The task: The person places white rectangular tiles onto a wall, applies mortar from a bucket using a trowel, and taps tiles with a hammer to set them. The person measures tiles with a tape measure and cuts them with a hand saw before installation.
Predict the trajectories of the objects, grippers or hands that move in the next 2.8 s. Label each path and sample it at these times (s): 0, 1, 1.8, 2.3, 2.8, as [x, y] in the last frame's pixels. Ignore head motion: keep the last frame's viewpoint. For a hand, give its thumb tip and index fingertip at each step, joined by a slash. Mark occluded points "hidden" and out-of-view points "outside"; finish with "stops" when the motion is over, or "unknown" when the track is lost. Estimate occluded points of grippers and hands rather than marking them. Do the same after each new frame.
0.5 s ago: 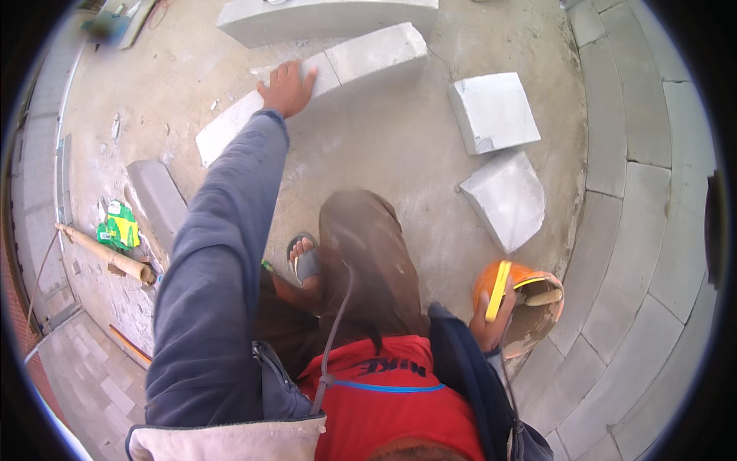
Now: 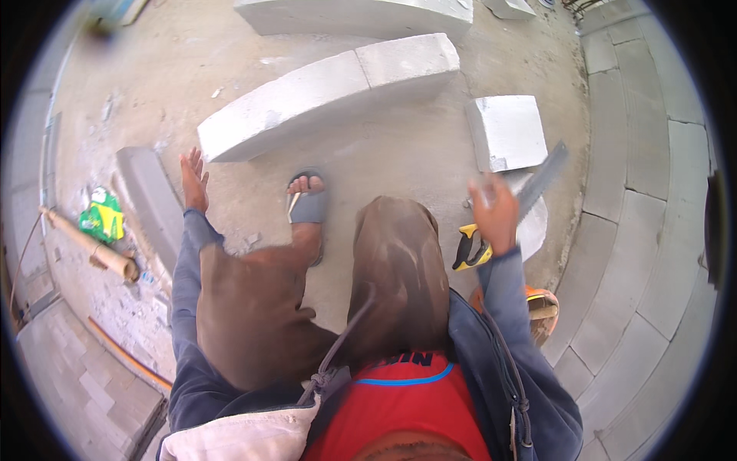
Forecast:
long white block: [288, 106] [274, 131] [274, 145] [262, 173] [301, 160]
short white block piece: [408, 61] [390, 87] stops
hand saw with yellow handle: [521, 204] [489, 150] stops
left hand: [181, 154]/[192, 147] [188, 163]/[206, 156] [193, 166]/[192, 155] [197, 186]/[188, 148] [271, 179]/[296, 125]
right hand: [476, 182]/[484, 174] [430, 38]/[449, 29] [410, 101]/[424, 83] [386, 172]/[381, 156] [454, 303]/[467, 293]

